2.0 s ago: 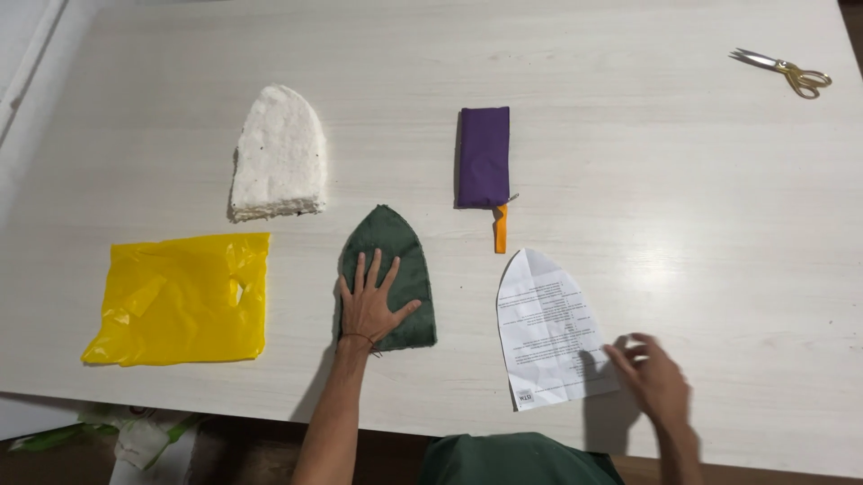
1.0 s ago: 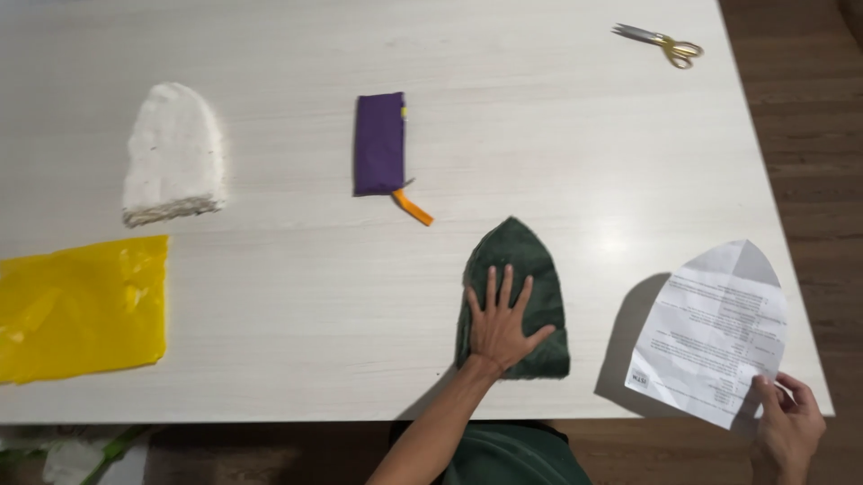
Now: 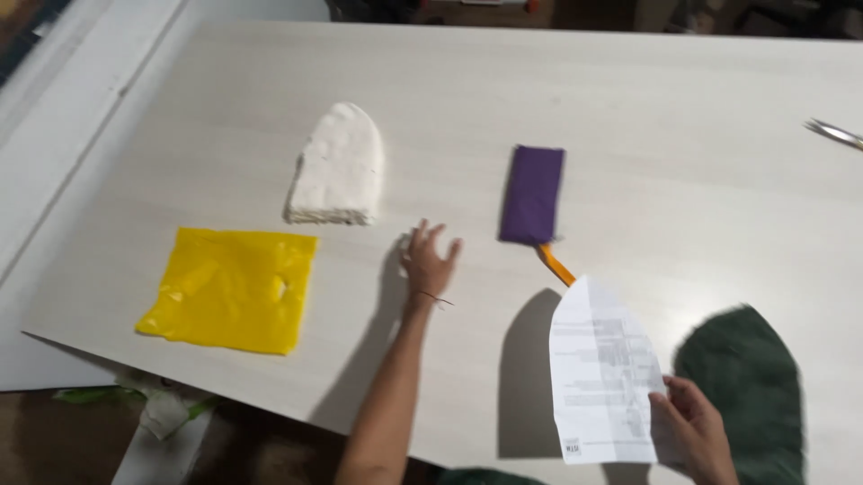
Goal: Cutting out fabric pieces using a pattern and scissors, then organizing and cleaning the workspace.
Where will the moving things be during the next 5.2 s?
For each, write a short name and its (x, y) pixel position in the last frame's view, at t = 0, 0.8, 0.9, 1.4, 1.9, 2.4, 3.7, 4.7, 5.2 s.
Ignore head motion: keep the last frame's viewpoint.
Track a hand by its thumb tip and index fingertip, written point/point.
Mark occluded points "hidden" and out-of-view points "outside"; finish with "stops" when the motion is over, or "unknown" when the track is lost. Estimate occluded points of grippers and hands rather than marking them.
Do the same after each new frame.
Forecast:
printed paper pattern: (604, 375) (615, 383) (618, 380) (756, 419) outside (805, 315) (684, 253) stops
white fleece fabric piece: (337, 167) (372, 171) (384, 184) (462, 331) (571, 353) (560, 352) stops
left hand: (461, 241)/(444, 227) (381, 202)/(360, 168) (393, 216)/(373, 179) (471, 374)/(449, 315) (599, 400)/(563, 343) outside outside outside outside
right hand: (659, 398)/(659, 385) (655, 417)/(667, 413) (664, 425)/(675, 421) (787, 484)/(803, 482) outside (827, 344)/(838, 337) outside outside outside

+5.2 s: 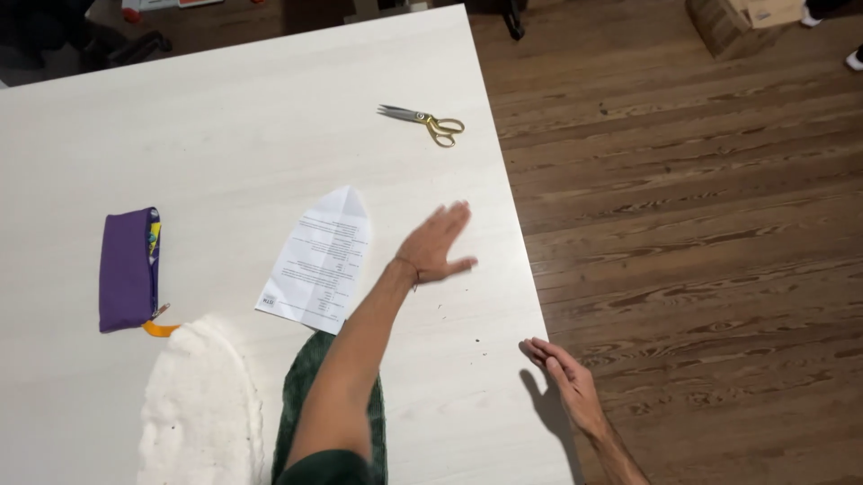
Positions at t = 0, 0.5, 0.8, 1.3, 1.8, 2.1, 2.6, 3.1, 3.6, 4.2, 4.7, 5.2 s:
tiny fabric scraps: (477, 339) (477, 339) (477, 339) (477, 339) (477, 339) (477, 339) (477, 339) (483, 370) (489, 401) (485, 396) hidden hidden
left hand: (475, 258)/(459, 208) (508, 429)/(504, 355) (473, 389)/(460, 334) (486, 394)/(476, 352) (468, 372)/(452, 331) (501, 369)/(478, 318) (466, 396)/(452, 351) (497, 419)/(473, 361) (487, 426)/(465, 376) (463, 421)/(462, 398) (462, 428)/(456, 410) (519, 459)/(490, 406)
right hand: (550, 357)/(535, 341) (531, 342)/(512, 324) (523, 351)/(502, 325) (551, 357)/(518, 344) (532, 343)/(511, 341) (554, 346)/(533, 346) (531, 364)/(508, 354) (542, 350)/(519, 345) (524, 386)/(495, 366) (491, 439)/(492, 412) (492, 424)/(491, 416) (633, 375)/(628, 372)

